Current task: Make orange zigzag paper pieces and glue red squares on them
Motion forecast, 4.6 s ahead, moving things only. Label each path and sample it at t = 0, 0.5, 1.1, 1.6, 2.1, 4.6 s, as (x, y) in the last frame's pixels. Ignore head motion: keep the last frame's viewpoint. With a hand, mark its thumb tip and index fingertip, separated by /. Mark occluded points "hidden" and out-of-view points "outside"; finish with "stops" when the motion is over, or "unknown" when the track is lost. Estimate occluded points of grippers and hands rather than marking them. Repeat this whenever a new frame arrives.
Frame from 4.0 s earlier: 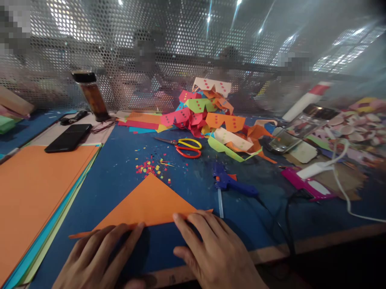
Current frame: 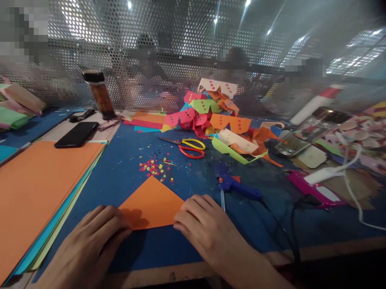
left hand: (124, 232)/(131, 232) (124, 229)/(129, 227) (129, 225)/(125, 224) (124, 224)/(122, 223) (117, 226)/(122, 223) unknown
right hand: (177, 221)/(178, 226) (175, 217)/(178, 225) (176, 216)/(180, 220) (181, 211)/(182, 219) (188, 210)/(184, 217) (160, 256)/(159, 220)

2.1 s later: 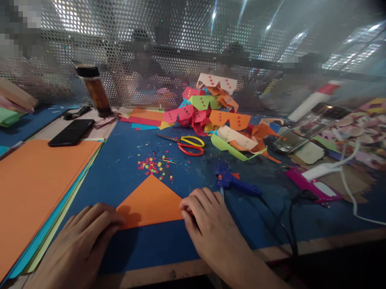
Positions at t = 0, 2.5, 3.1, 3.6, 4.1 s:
right hand: (188, 208)/(184, 214) (160, 255)/(158, 219) (158, 250)/(154, 220) (159, 250)/(154, 223) (159, 248)/(156, 220)

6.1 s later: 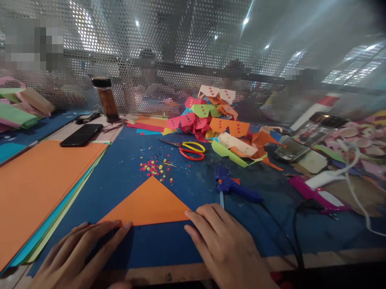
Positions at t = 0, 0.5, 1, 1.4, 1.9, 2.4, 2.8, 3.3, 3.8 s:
right hand: (192, 222)/(186, 216) (180, 218)/(179, 223) (180, 223)/(178, 230) (180, 216)/(180, 222) (181, 214)/(180, 222) (181, 226)/(170, 222) (142, 264)/(150, 220) (166, 261)/(166, 225) (184, 255)/(179, 225)

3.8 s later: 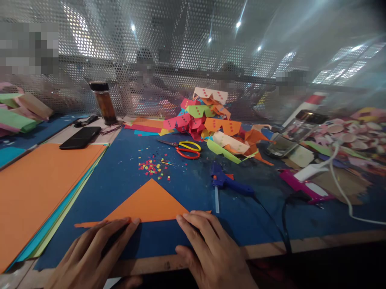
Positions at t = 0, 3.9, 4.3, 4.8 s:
folded orange paper triangle: (150, 205) (140, 202) (149, 176) (170, 196)
right hand: (181, 244)/(177, 218) (171, 226)/(168, 231) (181, 209)/(177, 208) (187, 156)/(184, 151)

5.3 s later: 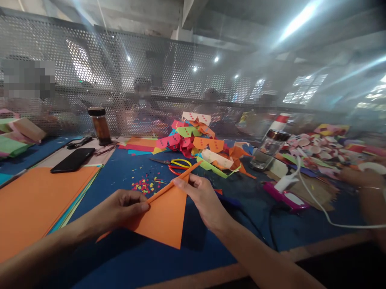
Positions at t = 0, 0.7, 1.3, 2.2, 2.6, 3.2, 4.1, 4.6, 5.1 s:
folded orange paper triangle: (163, 214) (156, 210) (151, 230) (150, 230) (150, 226) (149, 223) (149, 221) (146, 223) (146, 224)
left hand: (153, 204)/(143, 216) (147, 200)/(142, 203) (144, 214)/(144, 215) (136, 212)/(143, 218) (137, 210)/(143, 222) (135, 211)/(145, 222) (140, 226)/(142, 233) (133, 212)/(150, 217) (134, 210)/(150, 215)
right hand: (173, 178)/(172, 184) (190, 202)/(184, 193) (158, 265)/(157, 245) (153, 262)/(155, 238) (161, 240)/(160, 231) (156, 224)/(163, 227) (154, 231)/(154, 227) (157, 230)/(152, 229) (158, 231)/(151, 229)

